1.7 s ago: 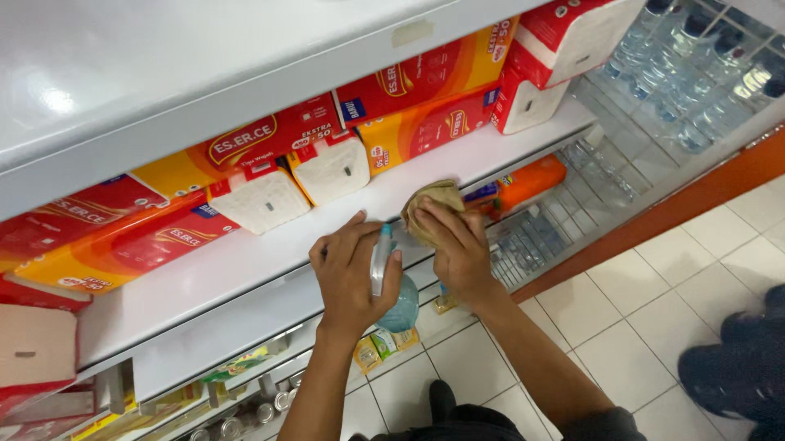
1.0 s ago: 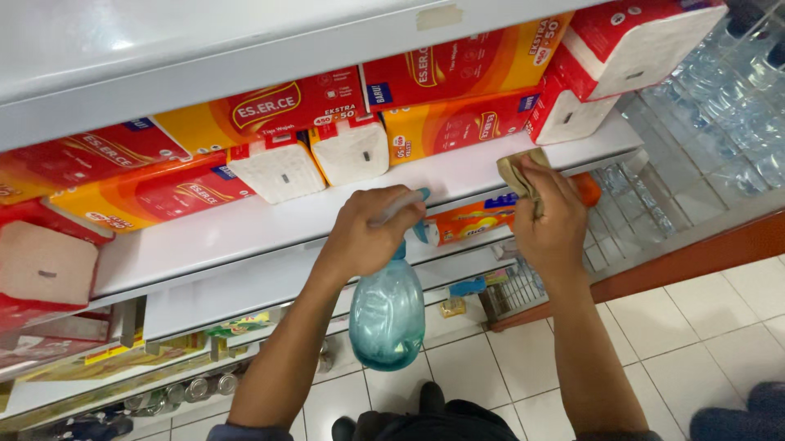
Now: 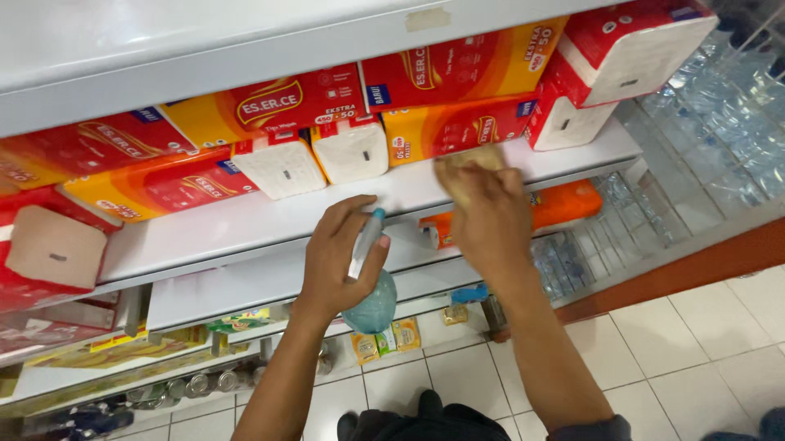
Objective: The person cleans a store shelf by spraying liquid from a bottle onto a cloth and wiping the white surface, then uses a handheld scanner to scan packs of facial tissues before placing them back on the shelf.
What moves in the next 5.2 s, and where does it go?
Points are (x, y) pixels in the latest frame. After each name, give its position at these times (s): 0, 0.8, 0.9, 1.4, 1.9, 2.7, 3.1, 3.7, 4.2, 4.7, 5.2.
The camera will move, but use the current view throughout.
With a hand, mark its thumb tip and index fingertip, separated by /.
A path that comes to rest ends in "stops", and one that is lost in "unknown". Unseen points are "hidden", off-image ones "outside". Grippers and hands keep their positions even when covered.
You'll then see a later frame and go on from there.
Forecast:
translucent blue spray bottle: (372, 294) (341, 309) (345, 311) (349, 310) (362, 314) (453, 295) (456, 290) (456, 293) (393, 311) (347, 328) (339, 324)
tan cleaning cloth: (470, 173) (374, 202) (392, 201) (391, 198) (496, 176) (534, 187) (539, 189) (516, 206) (467, 203) (476, 171) (433, 204)
left hand: (383, 242)/(377, 222) (357, 259)/(348, 240) (357, 259)/(348, 241) (359, 258)/(350, 242) (375, 260)/(364, 244) (478, 248)/(475, 226) (479, 245)/(476, 227) (478, 247)/(477, 226) (409, 262)/(403, 241) (357, 276)/(351, 262) (350, 279)/(346, 265)
right hand: (462, 200)/(442, 169) (386, 242)/(365, 205) (413, 234)/(379, 206) (386, 235)/(376, 196) (482, 211)/(475, 170) (538, 219)/(526, 188) (542, 220)/(538, 185) (511, 230)/(510, 197) (468, 235)/(457, 202) (461, 190)/(458, 170) (435, 231)/(418, 209)

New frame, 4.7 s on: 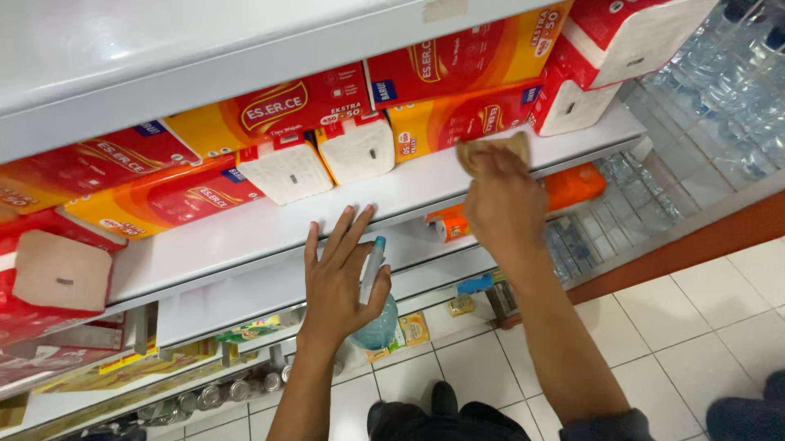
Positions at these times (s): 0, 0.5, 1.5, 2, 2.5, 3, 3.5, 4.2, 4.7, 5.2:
translucent blue spray bottle: (377, 321) (368, 318) (287, 398) (237, 418) (203, 416) (291, 379) (313, 369) (236, 400) (197, 415) (195, 410)
tan cleaning cloth: (493, 156) (452, 192) (327, 310) (334, 385) (267, 388) (343, 368) (393, 337) (284, 301) (188, 343) (190, 326)
left hand: (383, 269)/(375, 255) (375, 272)/(370, 259) (282, 358)/(298, 347) (226, 359)/(246, 357) (175, 355)/(200, 358) (289, 313)/(303, 319) (328, 324)/(330, 316) (241, 371)/(233, 360) (192, 387)/(181, 381) (185, 383)/(175, 375)
right hand: (480, 176)/(475, 156) (455, 220)/(438, 198) (338, 322)/(328, 296) (341, 397)/(343, 369) (272, 396)/(273, 368) (349, 377)/(353, 351) (396, 349)/(399, 328) (299, 332)/(280, 305) (211, 365)/(179, 344) (200, 347)/(178, 328)

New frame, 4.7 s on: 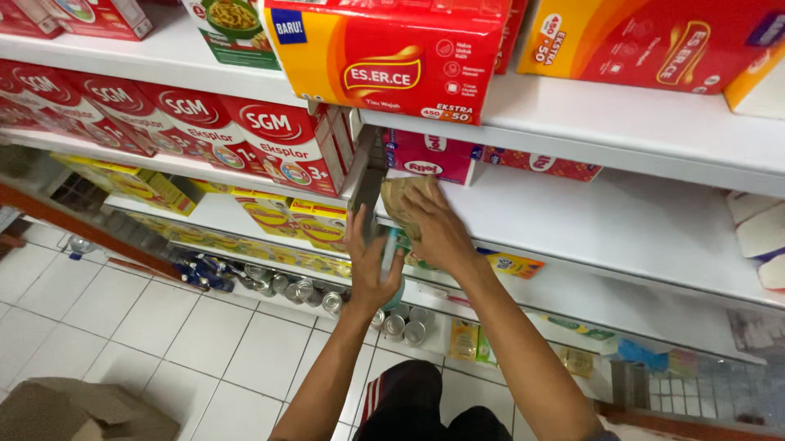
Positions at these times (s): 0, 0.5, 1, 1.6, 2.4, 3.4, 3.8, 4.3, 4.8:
translucent blue spray bottle: (391, 281) (390, 275) (371, 288) (387, 282) (449, 283) (544, 303) (556, 314) (486, 296) (483, 299)
tan cleaning cloth: (408, 202) (417, 185) (434, 213) (461, 208) (637, 234) (733, 262) (717, 248) (549, 220) (539, 211)
left hand: (398, 249)/(392, 235) (392, 241)/(387, 226) (372, 254)/(369, 240) (388, 247)/(386, 235) (454, 252)/(458, 238) (604, 243)/(588, 261) (619, 269)/(603, 266) (514, 269)/(509, 253) (501, 278)/(502, 261)
right hand: (416, 239)/(402, 198) (413, 214)/(407, 181) (451, 253)/(432, 214) (462, 245)/(452, 208) (620, 272)/(630, 231) (715, 299)/(731, 260) (700, 281)/(709, 247) (553, 258)/(549, 225) (529, 245)/(529, 215)

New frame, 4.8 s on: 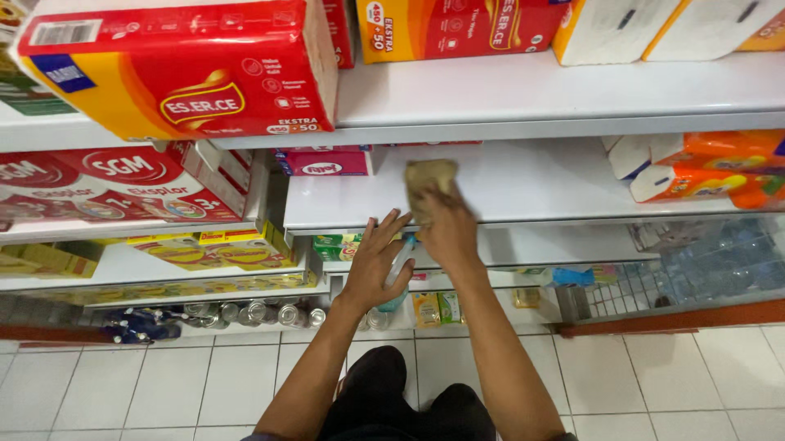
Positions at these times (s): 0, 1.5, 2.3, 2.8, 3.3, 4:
translucent blue spray bottle: (395, 287) (311, 292) (420, 281) (427, 277) (422, 276) (510, 275)
tan cleaning cloth: (432, 187) (356, 205) (584, 185) (548, 186) (496, 208) (601, 229)
left hand: (408, 262)/(405, 245) (325, 271)/(322, 253) (442, 248)/(444, 226) (453, 248)/(456, 229) (451, 250)/(458, 232) (538, 249)/(540, 232)
right hand: (431, 222)/(423, 193) (374, 241)/(360, 207) (569, 223)/(575, 186) (540, 225)/(540, 192) (471, 249)/(489, 207) (602, 272)/(609, 241)

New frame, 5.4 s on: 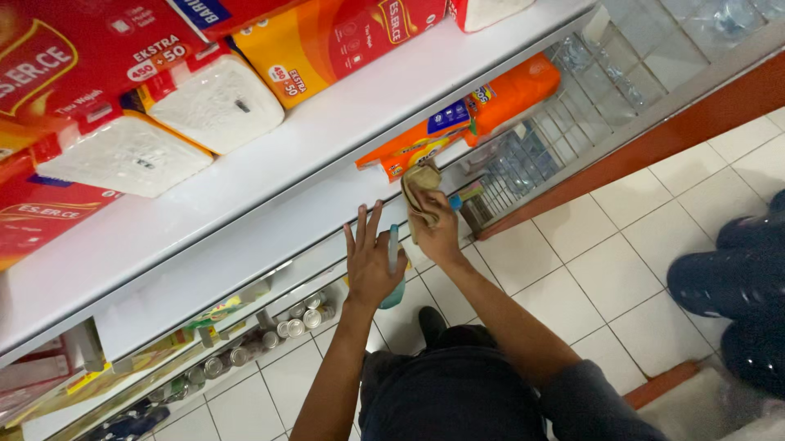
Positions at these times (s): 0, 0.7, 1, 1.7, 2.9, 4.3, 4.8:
translucent blue spray bottle: (394, 284) (395, 281) (396, 282) (339, 314) outside outside outside
tan cleaning cloth: (421, 194) (430, 184) (460, 169) (364, 218) (107, 367) (79, 384) (78, 378)
left hand: (400, 253)/(390, 234) (399, 252)/(391, 237) (402, 254)/(394, 236) (337, 291)/(324, 278) outside/(72, 435) (66, 425)/(67, 412) (59, 430)/(65, 417)
right hand: (413, 211)/(415, 193) (426, 199)/(428, 175) (443, 185)/(453, 163) (364, 243)/(347, 219) (111, 385)/(80, 384) (111, 423)/(68, 387) (97, 387)/(64, 378)

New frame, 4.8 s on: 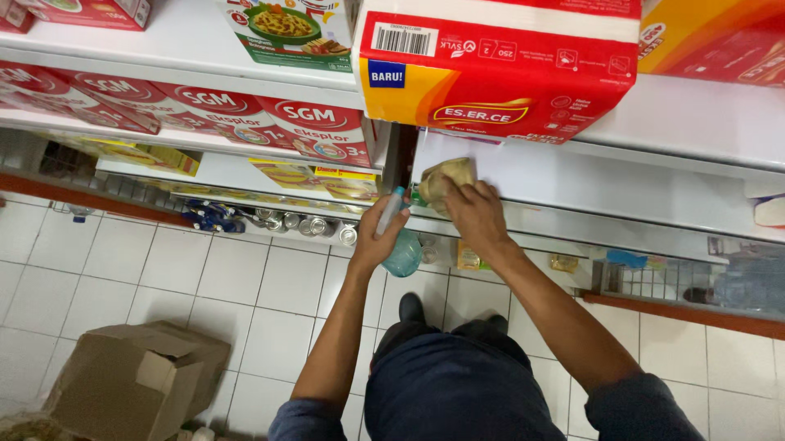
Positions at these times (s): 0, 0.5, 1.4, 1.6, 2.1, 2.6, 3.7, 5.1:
translucent blue spray bottle: (401, 247) (421, 250) (439, 242) (464, 245) (542, 269) (642, 286) (752, 304) (484, 376)
tan cleaning cloth: (446, 184) (455, 178) (464, 184) (560, 200) (597, 211) (693, 236) (761, 252) (457, 315)
left hand: (407, 212)/(407, 204) (433, 214)/(431, 204) (456, 224)/(452, 207) (483, 226)/(482, 211) (570, 246)/(569, 229) (674, 269)/(671, 252) (767, 291)/(764, 274) (441, 360)/(432, 334)
right hand: (447, 202)/(443, 177) (443, 196)/(447, 168) (467, 204)/(468, 181) (550, 212)/(564, 194) (586, 224)/(602, 207) (677, 241)/(705, 233) (747, 263)/(770, 249) (468, 314)/(458, 300)

